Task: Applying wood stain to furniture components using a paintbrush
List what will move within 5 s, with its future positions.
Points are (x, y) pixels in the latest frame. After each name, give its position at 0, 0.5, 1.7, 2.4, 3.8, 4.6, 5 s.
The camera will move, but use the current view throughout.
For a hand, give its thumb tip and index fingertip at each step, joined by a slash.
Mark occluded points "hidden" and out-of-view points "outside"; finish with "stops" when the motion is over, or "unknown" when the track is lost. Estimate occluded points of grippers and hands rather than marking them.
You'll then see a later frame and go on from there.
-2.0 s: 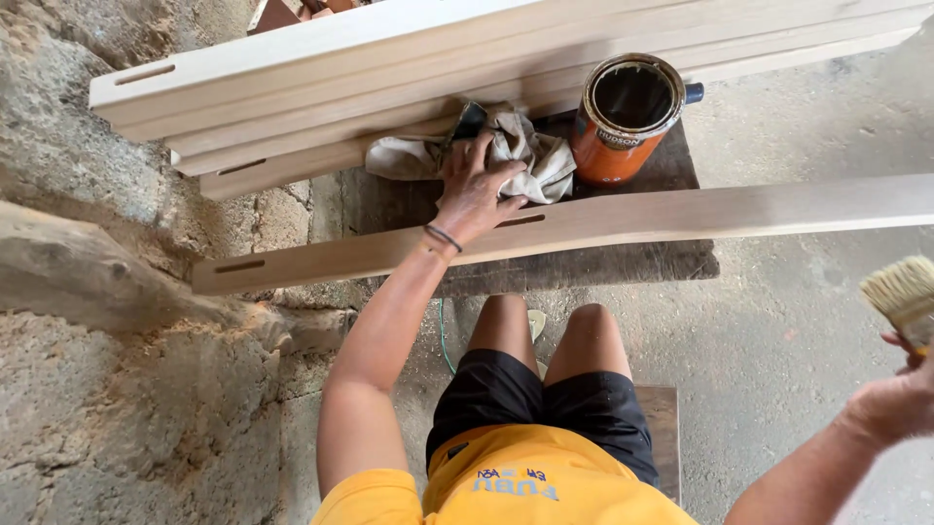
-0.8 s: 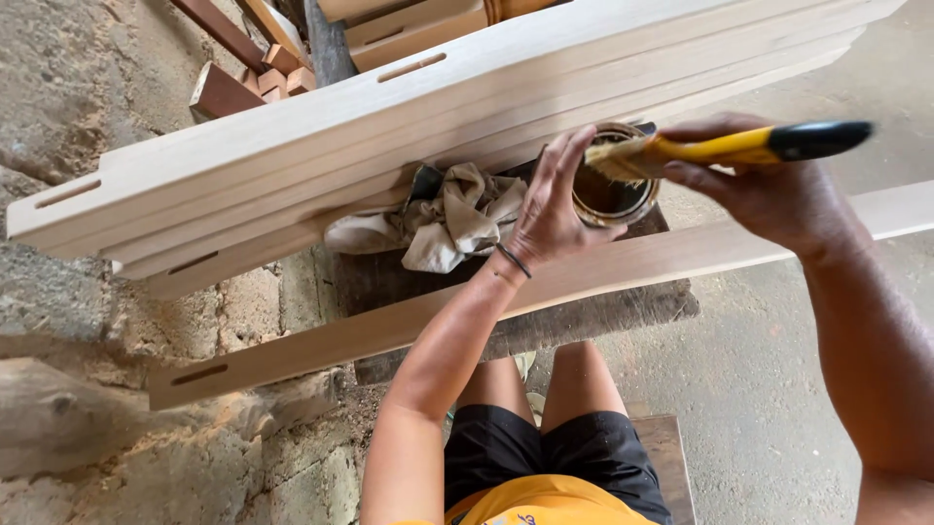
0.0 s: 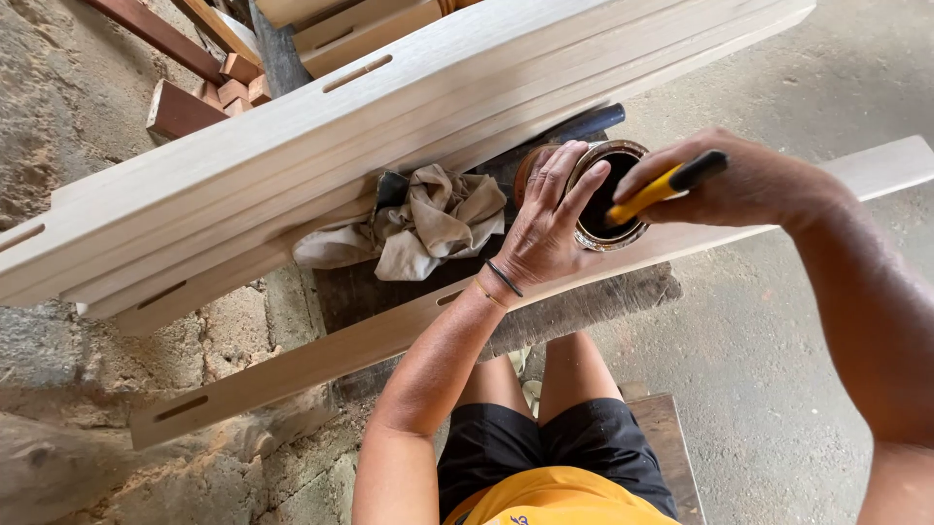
yellow-handled paintbrush: (660, 188) (713, 194) (754, 110) (875, 156) outside (863, 284) outside
orange can of wood stain: (591, 193) (605, 200) (603, 176) (549, 165) (541, 168) stops
long curved slotted wooden piece: (511, 286) (511, 286) (511, 286) (511, 286) (479, 323) stops
left hand: (610, 229)/(605, 167) (647, 252)/(642, 184) (629, 225)/(590, 132) (587, 202)/(505, 117) (500, 366)/(465, 310) (503, 359)/(471, 311) (504, 361)/(472, 311)
right hand: (644, 220)/(611, 199) (701, 227)/(669, 225) (702, 158)/(689, 125) (857, 155)/(867, 139) (896, 247)/(925, 242) (808, 277)/(824, 266) outside

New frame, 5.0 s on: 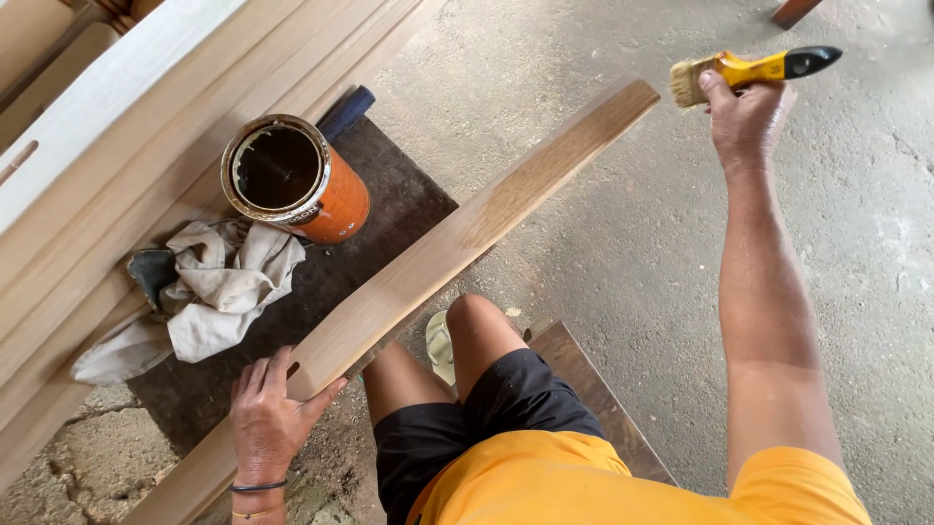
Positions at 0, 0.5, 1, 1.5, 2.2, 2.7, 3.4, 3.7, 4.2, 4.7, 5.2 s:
yellow-handled paintbrush: (749, 71) (598, 190) (683, 96) (663, 101) (487, 269) (547, 203) (538, 200) (552, 190) (509, 273) (587, 239) (676, 124)
long curved slotted wooden piece: (324, 353) (323, 352) (322, 353) (324, 350) (329, 349) (370, 318) (384, 303) (383, 303) (386, 301) (393, 301) (395, 299)
left hand: (343, 382)/(289, 351) (342, 381)/(290, 351) (343, 383)/(287, 350) (343, 383)/(286, 352) (351, 377)/(298, 347) (393, 347)/(340, 314) (406, 331)/(352, 302) (406, 335)/(352, 302) (406, 334)/(352, 301) (412, 333)/(356, 301) (416, 333)/(360, 300)
right hand: (706, 73)/(727, 62) (572, 190)/(571, 169) (652, 93)/(655, 78) (640, 98)/(647, 82) (469, 267)/(451, 254) (520, 198)/(520, 188) (496, 209)/(504, 194) (516, 195)/(529, 189) (494, 267)/(489, 259) (546, 226)/(560, 221) (641, 122)/(656, 119)

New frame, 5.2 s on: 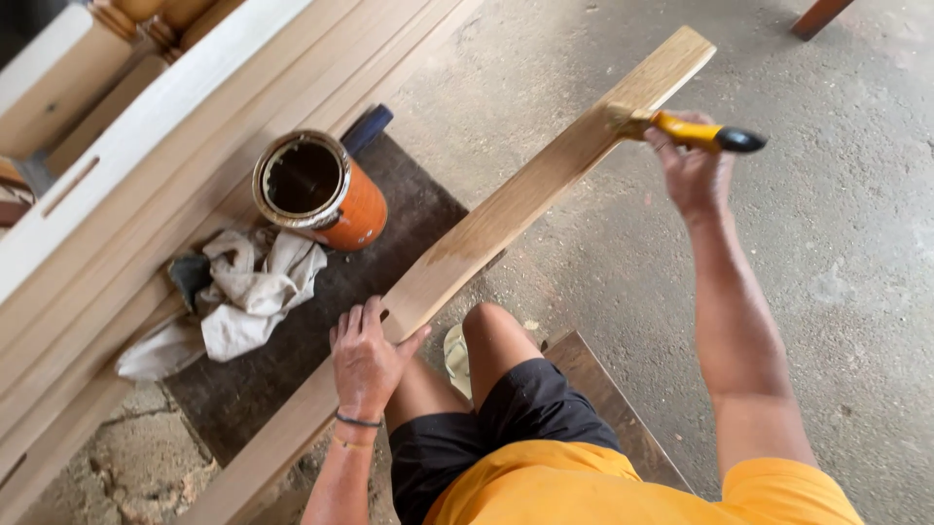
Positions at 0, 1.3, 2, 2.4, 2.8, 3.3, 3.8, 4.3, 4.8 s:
yellow-handled paintbrush: (680, 130) (592, 185) (364, 385) (524, 208) (388, 339) (521, 189) (494, 240) (270, 151) (250, 165)
long curved slotted wooden piece: (410, 299) (399, 300) (386, 306) (384, 309) (406, 270) (412, 262) (413, 257) (400, 266) (399, 264)
left hand: (430, 332)/(377, 300) (420, 329)/(364, 302) (296, 449)/(240, 427) (274, 478)/(208, 471) (310, 428)/(245, 434) (310, 427)/(248, 431) (313, 424)/(248, 424) (309, 427)/(241, 431) (306, 424)/(239, 426)
right hand: (646, 129)/(660, 126) (567, 181)/(577, 171) (337, 405)/(335, 393) (488, 217)/(495, 213) (368, 348)/(363, 334) (490, 202)/(491, 187) (475, 246)/(472, 239) (275, 175)/(263, 157) (273, 204)/(276, 194)

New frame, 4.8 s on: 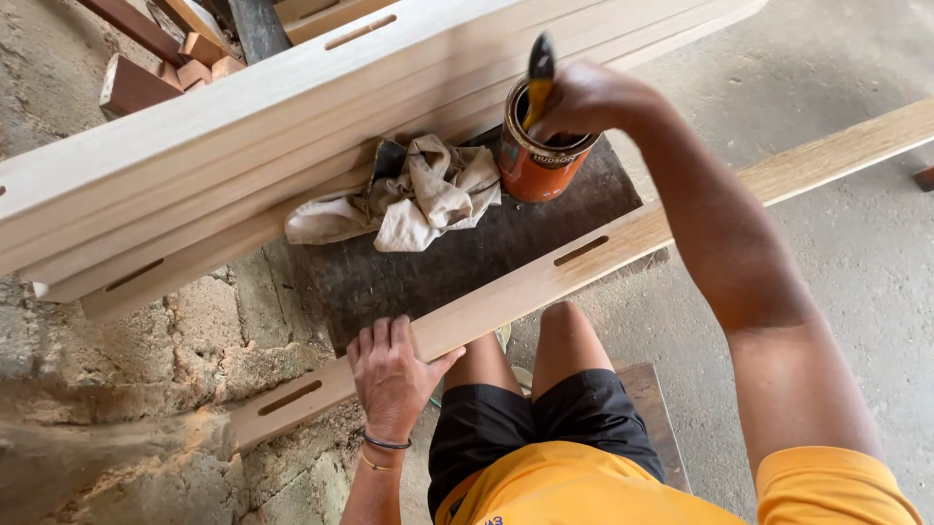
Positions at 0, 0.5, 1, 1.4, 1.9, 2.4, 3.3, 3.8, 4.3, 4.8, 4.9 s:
yellow-handled paintbrush: (539, 90) (579, 68) (578, 81) (592, 72) (595, 56) (581, 52) (774, 194) (827, 200) (710, 242) (688, 276) (702, 269)
long curved slotted wooden piece: (628, 238) (624, 239) (621, 238) (621, 239) (622, 242) (622, 243) (667, 222) (669, 221) (678, 215) stops
left hand: (463, 350)/(404, 326) (463, 348)/(405, 326) (461, 349)/(404, 324) (461, 351)/(403, 325) (458, 351)/(400, 325) (459, 355)/(402, 329) (494, 340)/(446, 302) (501, 334)/(449, 302) (507, 344)/(471, 302) stops
right hand: (541, 134)/(538, 126) (560, 68)/(556, 81) (583, 53)/(575, 78) (609, 41)/(597, 68) (573, 53)/(593, 52) (562, 51)/(593, 51) (740, 193)/(775, 182) (772, 189)/(818, 189) (682, 235)/(698, 220) (657, 272)/(650, 256) (671, 262)/(668, 246)

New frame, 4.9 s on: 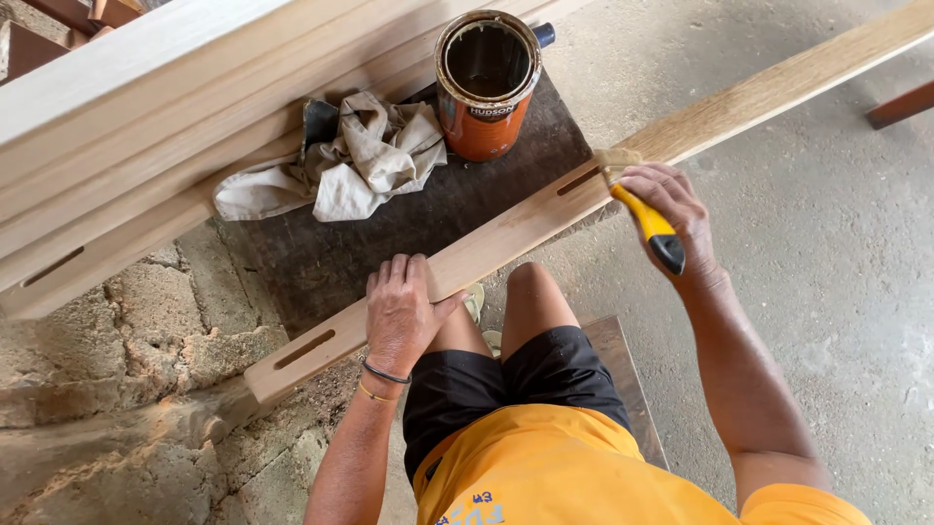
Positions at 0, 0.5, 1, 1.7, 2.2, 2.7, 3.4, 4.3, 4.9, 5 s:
yellow-handled paintbrush: (642, 211) (709, 187) (638, 253) (779, 129) (494, 320) (635, 182) (275, 408) (223, 391) (195, 410) (224, 398)
long curved slotted wooden piece: (622, 160) (629, 161) (633, 160) (634, 164) (629, 168) (616, 179) (486, 262) (435, 307) (425, 311) (422, 313)
left hand: (464, 303)/(422, 264) (468, 298)/(423, 262) (470, 296)/(424, 263) (403, 342)/(349, 311) (339, 380)/(278, 361) (323, 388)/(266, 363) (309, 400)/(258, 368) (298, 409)/(259, 374) stops
right hand: (613, 207)/(607, 190) (673, 180)/(679, 170) (624, 248)/(606, 234) (749, 134)/(765, 119) (484, 320)/(481, 292) (586, 192)/(599, 188) (267, 411)/(244, 400) (233, 421)/(207, 415) (200, 450)/(175, 432) (233, 428)/(211, 418)

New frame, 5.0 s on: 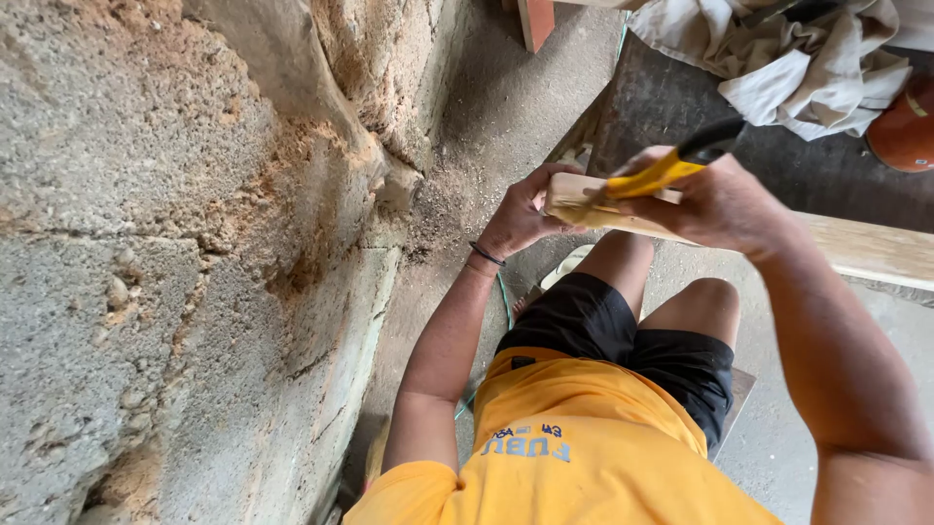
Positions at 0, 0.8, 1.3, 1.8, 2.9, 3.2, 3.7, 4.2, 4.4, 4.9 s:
yellow-handled paintbrush: (649, 176) (613, 143) (622, 152) (694, 155) (681, 216) (724, 230) (854, 247) (787, 264) (918, 269) (725, 258)
long curved slotted wooden piece: (876, 251) (893, 258) (895, 257) (928, 258) outside outside outside outside outside outside
right hand: (616, 207)/(618, 184) (581, 173)/(583, 146) (599, 185)/(596, 166) (643, 181)/(637, 150) (668, 223)/(663, 217) (707, 235)/(708, 211) (843, 247)/(852, 232) (763, 245)/(766, 232) (881, 257)/(902, 254) (684, 247)/(701, 228)

